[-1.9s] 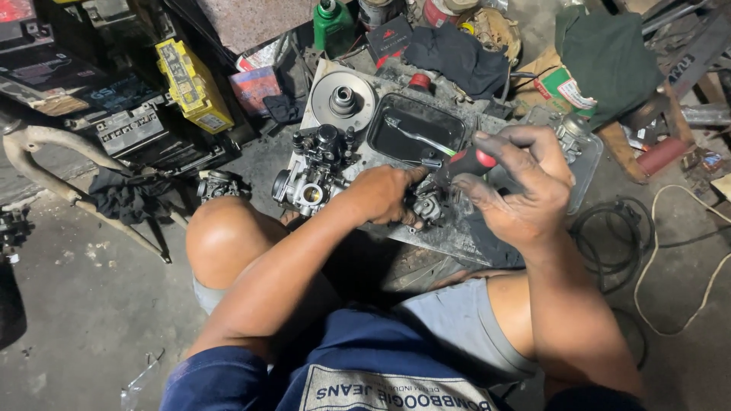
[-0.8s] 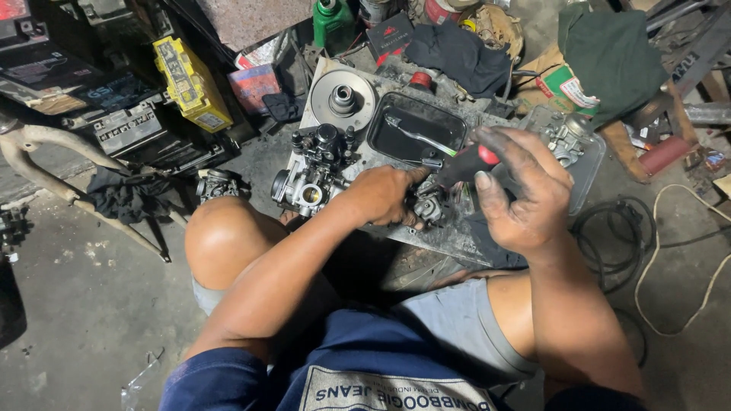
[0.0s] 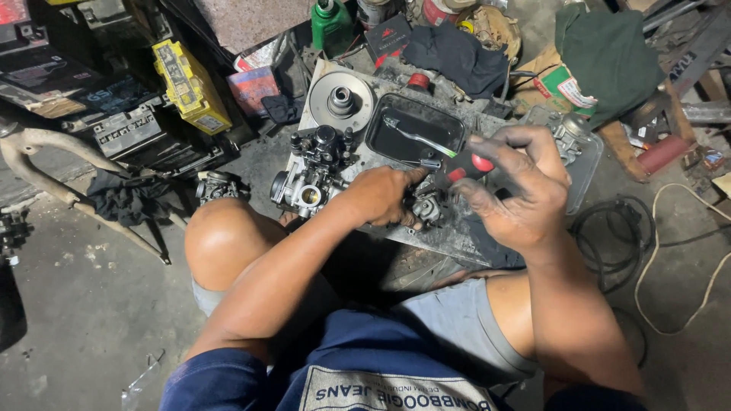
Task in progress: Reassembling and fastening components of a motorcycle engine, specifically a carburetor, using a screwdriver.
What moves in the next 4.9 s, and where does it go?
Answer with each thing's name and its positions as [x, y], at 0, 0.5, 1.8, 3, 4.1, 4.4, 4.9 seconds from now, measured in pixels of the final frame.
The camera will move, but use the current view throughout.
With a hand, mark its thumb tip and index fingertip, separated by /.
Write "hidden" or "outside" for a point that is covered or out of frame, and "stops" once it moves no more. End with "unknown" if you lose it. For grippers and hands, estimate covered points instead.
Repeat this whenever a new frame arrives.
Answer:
right hand: [459, 174]/[475, 133] [451, 183]/[466, 134] [448, 188]/[467, 138] [453, 180]/[465, 141] [446, 194]/[457, 147] [462, 181]/[469, 141] [447, 186]/[464, 148]

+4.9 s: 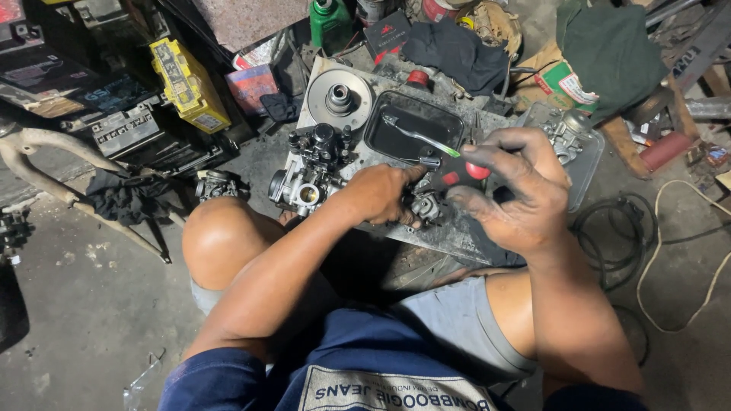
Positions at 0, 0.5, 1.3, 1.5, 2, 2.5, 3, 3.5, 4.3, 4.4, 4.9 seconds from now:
right hand: [449, 183]/[465, 144] [446, 189]/[459, 142] [462, 181]/[466, 144] [453, 192]/[458, 150] [451, 193]/[456, 149] [465, 183]/[463, 146] [463, 180]/[467, 145] [457, 179]/[466, 146] [465, 184]/[462, 154] [455, 190]/[458, 153] [464, 183]/[463, 146]

